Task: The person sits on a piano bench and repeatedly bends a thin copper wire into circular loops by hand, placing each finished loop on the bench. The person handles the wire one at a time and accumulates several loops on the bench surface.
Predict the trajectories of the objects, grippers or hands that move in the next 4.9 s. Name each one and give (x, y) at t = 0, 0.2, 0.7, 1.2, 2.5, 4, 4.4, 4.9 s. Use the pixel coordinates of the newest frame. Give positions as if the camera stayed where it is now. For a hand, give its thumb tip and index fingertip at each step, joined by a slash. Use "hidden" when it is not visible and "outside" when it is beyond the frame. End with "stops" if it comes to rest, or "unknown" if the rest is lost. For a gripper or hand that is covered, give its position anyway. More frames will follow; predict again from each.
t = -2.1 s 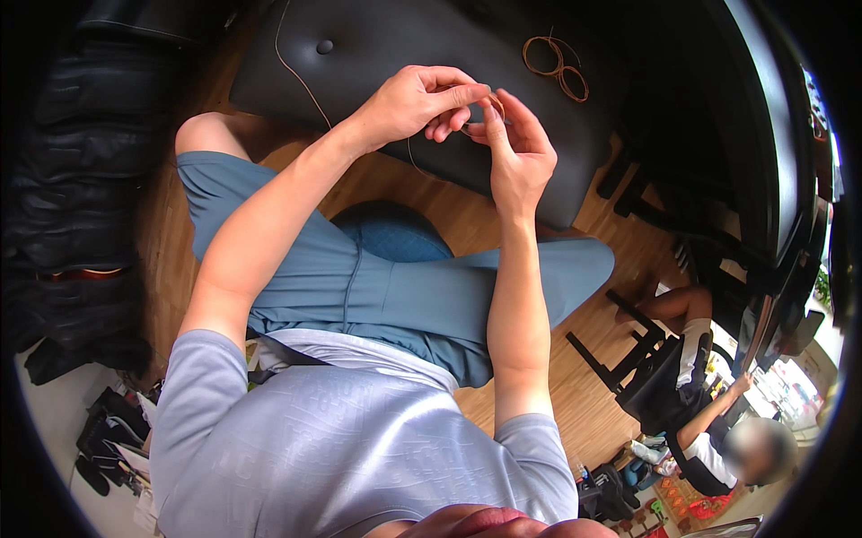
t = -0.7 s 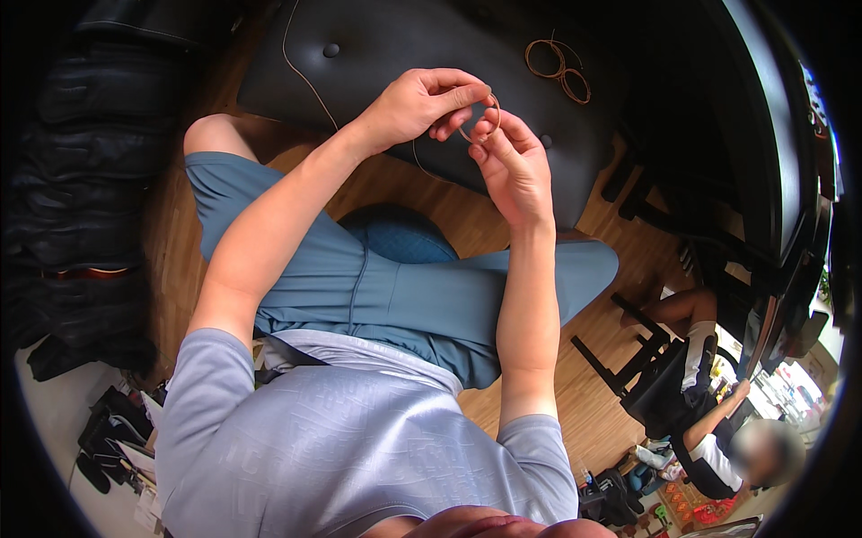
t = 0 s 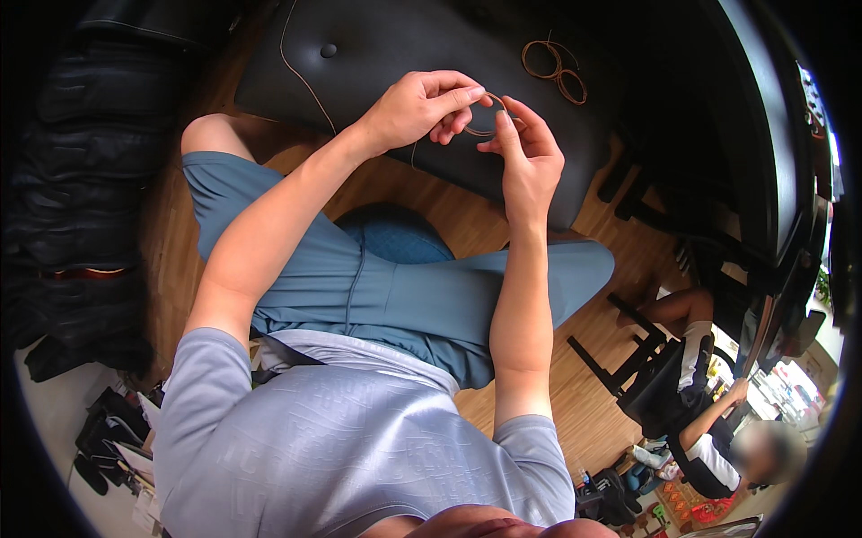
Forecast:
coiled copper wire: (485, 114) (491, 112) (481, 67) (465, 52) (470, 90) (469, 120) (468, 121) (469, 135)
left hand: (476, 90)/(485, 106) (473, 89)/(484, 101) (446, 49)/(468, 58) (427, 34)/(454, 44) (449, 60)/(468, 76) (466, 87)/(474, 103) (466, 90)/(472, 105) (472, 111)/(474, 123)
right hand: (501, 117)/(503, 102) (515, 117)/(516, 103) (499, 145)/(466, 165) (498, 122)/(469, 116) (530, 117)/(510, 116) (506, 129)/(498, 123) (498, 133)/(493, 119) (499, 122)/(498, 102)

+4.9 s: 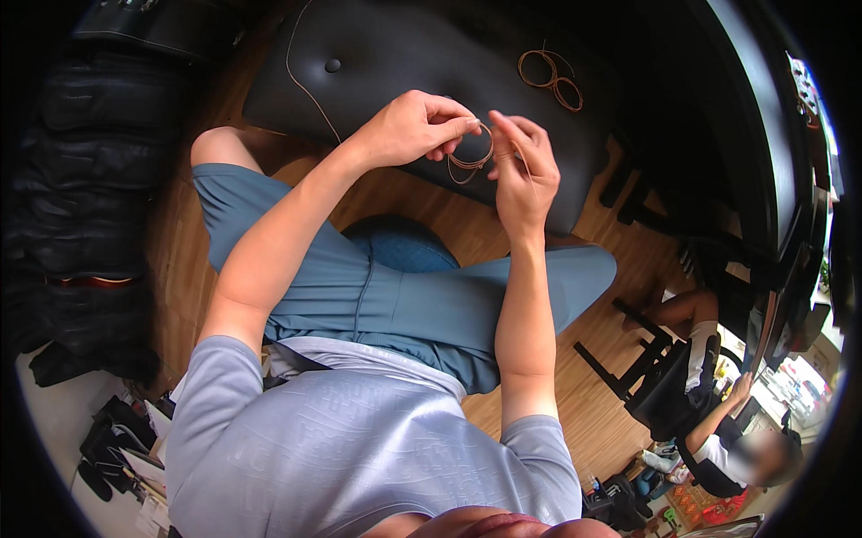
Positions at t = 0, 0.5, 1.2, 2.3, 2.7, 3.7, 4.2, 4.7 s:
coiled copper wire: (470, 145) (467, 137) (469, 142) (462, 137) (483, 134) (508, 137) stops
left hand: (473, 122)/(475, 134) (467, 113)/(471, 121) (469, 112)/(475, 119) (472, 111)/(477, 113) (444, 73)/(459, 75) (429, 59)/(449, 86) (441, 119)/(456, 124) (443, 136)/(452, 138)
right hand: (499, 132)/(498, 112) (559, 135)/(554, 120) (508, 140)/(501, 131) (482, 137)/(479, 126) (504, 129)/(491, 122) (523, 129)/(518, 117) (524, 128)/(519, 116) unknown

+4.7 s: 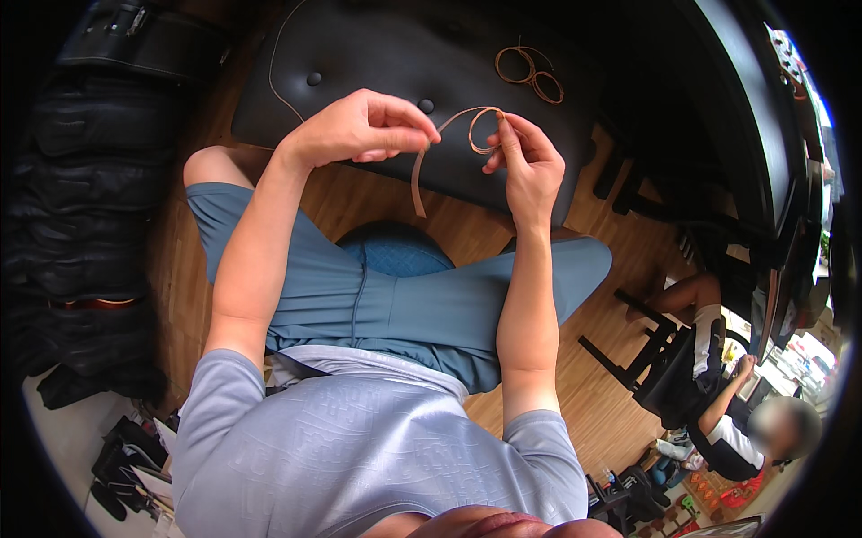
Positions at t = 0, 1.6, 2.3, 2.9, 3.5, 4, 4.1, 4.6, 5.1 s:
coiled copper wire: (486, 130) (507, 120) (486, 116) (479, 116) (466, 111) (455, 101) (453, 94) (472, 122) (460, 130)
left hand: (422, 140)/(433, 141) (454, 172)/(465, 149) (442, 110)/(449, 104) (452, 125)/(450, 120) (452, 122)/(451, 113) (440, 104)/(452, 103) (436, 99)/(450, 100) (451, 121)/(461, 107) (446, 123)/(459, 106)

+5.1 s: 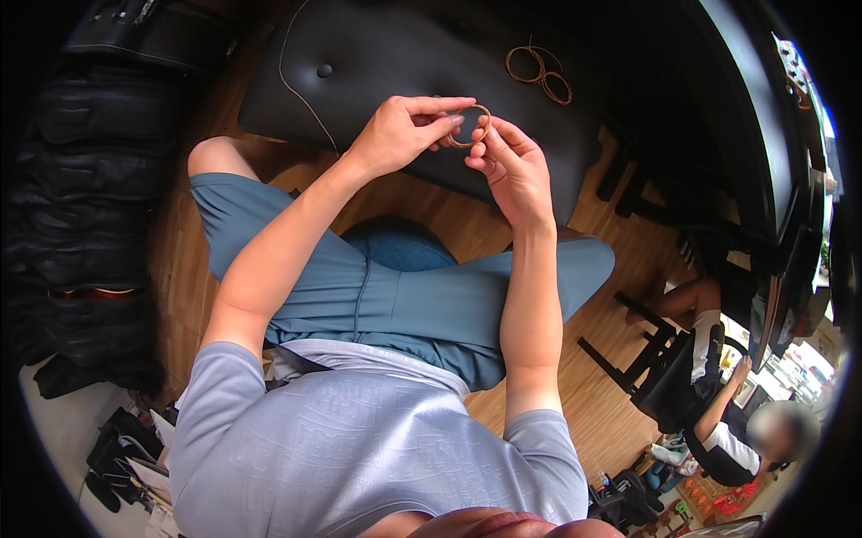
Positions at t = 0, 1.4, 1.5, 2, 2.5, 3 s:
coiled copper wire: (470, 126) (460, 44) stops
long thin copper wire: (285, 82) (351, 1) (331, 33) (384, 52) (363, 52) (360, 38)
left hand: (456, 120)/(468, 103) outside (345, 11)/(338, 14) (377, 43)/(402, 51) (381, 50)/(402, 62) (397, 41)/(412, 63)
right hand: (493, 127)/(478, 117) (481, 109)/(474, 109) (474, 113)/(468, 115) (342, 208)/(352, 162) (381, 161)/(396, 134) (394, 166)/(406, 130)

